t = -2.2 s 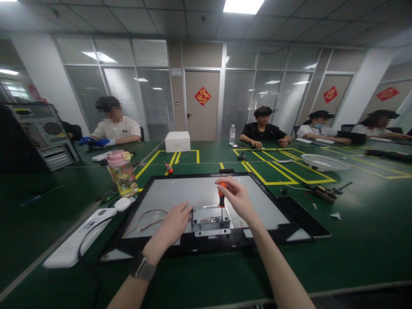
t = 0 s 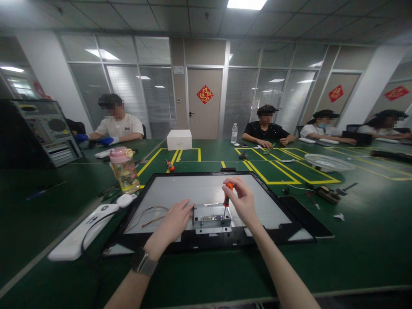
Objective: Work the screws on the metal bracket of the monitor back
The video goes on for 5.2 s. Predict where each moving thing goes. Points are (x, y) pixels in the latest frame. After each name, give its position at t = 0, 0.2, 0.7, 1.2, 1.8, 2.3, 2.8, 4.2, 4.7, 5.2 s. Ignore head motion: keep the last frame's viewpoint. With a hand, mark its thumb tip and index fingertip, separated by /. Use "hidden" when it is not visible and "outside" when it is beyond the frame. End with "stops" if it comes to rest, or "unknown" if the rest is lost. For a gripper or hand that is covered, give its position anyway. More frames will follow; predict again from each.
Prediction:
right hand: (224, 186)/(223, 185) (228, 183)/(222, 182) (233, 180)/(226, 180) (232, 181)/(225, 184) (226, 185)/(224, 186) (226, 186)/(223, 185) (228, 184)/(222, 182) (230, 183)/(222, 181) (232, 182)/(224, 180) (224, 186)/(224, 183)

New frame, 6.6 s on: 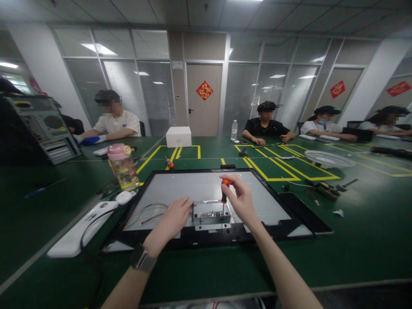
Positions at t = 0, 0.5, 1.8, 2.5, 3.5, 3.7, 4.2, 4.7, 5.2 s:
right hand: (223, 185)/(220, 179) (224, 184)/(221, 180) (230, 181)/(221, 178) (230, 179)/(223, 179) (226, 183)/(224, 182) (226, 183)/(223, 181) (231, 180)/(223, 179) stops

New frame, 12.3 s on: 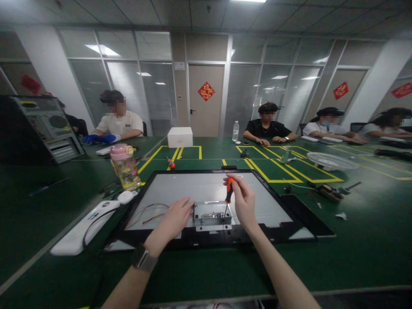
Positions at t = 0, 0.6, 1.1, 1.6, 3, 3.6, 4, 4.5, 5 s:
right hand: (233, 181)/(226, 177) (227, 183)/(225, 180) (229, 183)/(225, 181) (233, 181)/(224, 179) (225, 184)/(224, 182) (228, 182)/(219, 178) (228, 181)/(221, 181) (228, 182)/(223, 184) (227, 183)/(221, 186)

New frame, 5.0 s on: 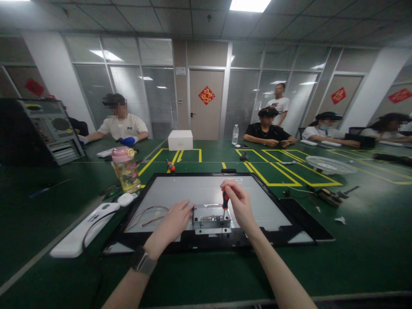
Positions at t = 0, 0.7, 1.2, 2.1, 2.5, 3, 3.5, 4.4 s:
right hand: (226, 186)/(221, 188) (229, 184)/(223, 181) (229, 185)/(222, 180) (231, 186)/(223, 181) (229, 184)/(223, 180) (224, 187)/(222, 182) (224, 187)/(221, 184) (225, 187)/(222, 189)

